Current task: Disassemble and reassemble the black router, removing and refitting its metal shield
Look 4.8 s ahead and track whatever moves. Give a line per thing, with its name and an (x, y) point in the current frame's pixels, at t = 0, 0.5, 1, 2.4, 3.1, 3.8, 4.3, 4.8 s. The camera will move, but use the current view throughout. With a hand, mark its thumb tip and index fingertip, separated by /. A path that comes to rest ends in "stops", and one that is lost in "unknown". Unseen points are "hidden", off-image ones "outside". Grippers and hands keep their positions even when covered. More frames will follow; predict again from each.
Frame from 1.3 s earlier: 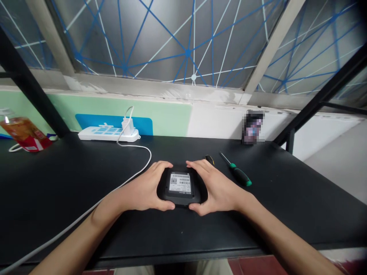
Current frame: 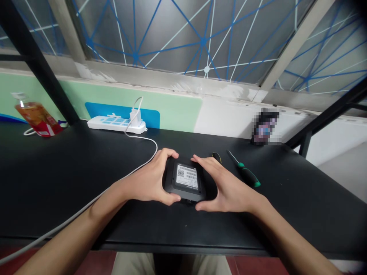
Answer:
black router cover with label and metal shield: (187, 179) (204, 162) (200, 164) (195, 151) (192, 149) (191, 151) (194, 152) (194, 154)
black router case with green circuit board: (183, 198) (185, 186) (141, 176) (151, 180) stops
left hand: (178, 198)/(180, 158) (179, 205)/(181, 154) (133, 192)/(139, 149) (198, 171)/(195, 130) (191, 167)/(189, 125) (188, 167)/(185, 127) (191, 167)/(185, 131) (191, 169)/(187, 138)
right hand: (198, 208)/(192, 156) (211, 180)/(213, 142) (207, 181)/(209, 143) (195, 183)/(199, 134) (193, 172)/(202, 133) (196, 172)/(203, 135) (200, 170)/(207, 133) (201, 172)/(206, 136)

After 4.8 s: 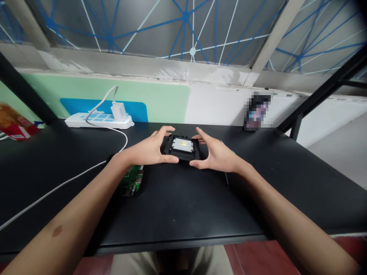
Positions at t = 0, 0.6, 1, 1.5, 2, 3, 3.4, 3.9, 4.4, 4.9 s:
black router cover with label and metal shield: (182, 146) (183, 144) (182, 144) (182, 145) (182, 144) (182, 161) (183, 177) stops
black and yellow screwdriver: (227, 178) (227, 178) (227, 178) (227, 178) (227, 178) (227, 178) (227, 178) (223, 160) (221, 155) (220, 133)
left hand: (179, 162)/(174, 130) (179, 156)/(174, 133) (178, 159)/(176, 133) (178, 160)/(177, 139) (173, 145)/(174, 127) (176, 183)/(180, 138) (178, 207)/(184, 157) (176, 206)/(182, 157) stops
right hand: (190, 164)/(195, 126) (191, 161)/(195, 125) (191, 163)/(194, 124) (190, 164)/(193, 124) (190, 164)/(194, 124) (195, 184)/(189, 135) (199, 206)/(186, 146) (214, 144)/(225, 143) (214, 149)/(219, 145) (220, 127)/(229, 106)

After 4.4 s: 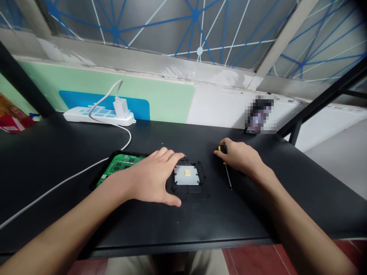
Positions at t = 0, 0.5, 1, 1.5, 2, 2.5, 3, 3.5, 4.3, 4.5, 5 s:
black and yellow screwdriver: (224, 157) (227, 135) (219, 137) (217, 138) (218, 138) (218, 138) (217, 138) (210, 142) stops
right hand: (216, 151)/(222, 146) (227, 129)/(237, 108) (213, 139)/(230, 115) (211, 140)/(228, 116) (212, 140)/(227, 117) (212, 139)/(228, 116) (218, 138)/(224, 118) (205, 135)/(212, 123) (219, 131)/(218, 124) (220, 132)/(221, 124) (209, 134)/(217, 125)

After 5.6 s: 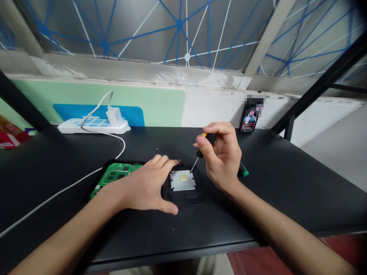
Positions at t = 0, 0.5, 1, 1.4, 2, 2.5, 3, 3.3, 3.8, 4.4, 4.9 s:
right hand: (199, 138)/(204, 132) (209, 136)/(203, 122) (196, 140)/(202, 129) (208, 136)/(207, 122) (199, 138)/(204, 128) (212, 137)/(208, 124) (200, 137)/(206, 129) (215, 136)/(210, 124) (202, 140)/(207, 128) (217, 137)/(210, 127) (206, 137)/(206, 126)

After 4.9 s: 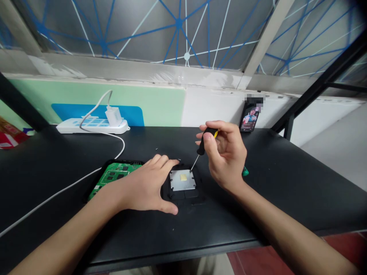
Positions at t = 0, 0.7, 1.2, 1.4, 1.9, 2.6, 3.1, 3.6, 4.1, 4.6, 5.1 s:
black and yellow screwdriver: (204, 144) (205, 146) (206, 147) (206, 147) (206, 143) (208, 144) (206, 147) (208, 145) (207, 144) (213, 141) (216, 136)
small shield screw: hidden hidden hidden hidden hidden hidden hidden (192, 170) (192, 170) (191, 166) (188, 156)
right hand: (206, 136)/(207, 125) (202, 138)/(207, 128) (202, 140)/(205, 129) (199, 139)/(204, 129) (216, 135)/(208, 123) (218, 136)/(210, 123) (198, 140)/(207, 130) (207, 138)/(206, 126) (213, 139)/(211, 123) (213, 135)/(222, 113) (220, 130)/(231, 113)

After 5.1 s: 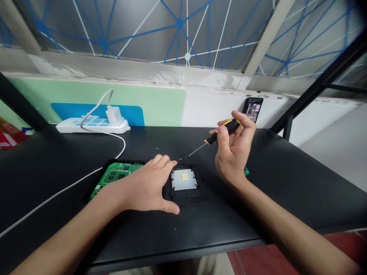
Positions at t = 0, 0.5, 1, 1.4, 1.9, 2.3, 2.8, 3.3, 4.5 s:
black and yellow screwdriver: (217, 135) (215, 136) (208, 138) (207, 137) (209, 137) (216, 138) (203, 155) (204, 156) (212, 150)
small shield screw: (189, 156) (186, 156) (178, 157) (175, 158) (174, 158) hidden hidden hidden hidden
left hand: (180, 210)/(180, 166) (179, 215)/(179, 172) (175, 167)/(174, 157) (174, 161)/(173, 160) (172, 159)/(171, 161) (170, 160)/(170, 161) (168, 161)/(170, 160) (183, 205)/(183, 168) (176, 214)/(181, 167)
right hand: (221, 130)/(232, 113) (218, 129)/(227, 115) (211, 131)/(221, 121) (212, 131)/(222, 122) (214, 131)/(224, 121) (214, 127)/(222, 114) (195, 150)/(195, 145) (197, 153)/(197, 147) (204, 148)/(216, 127)

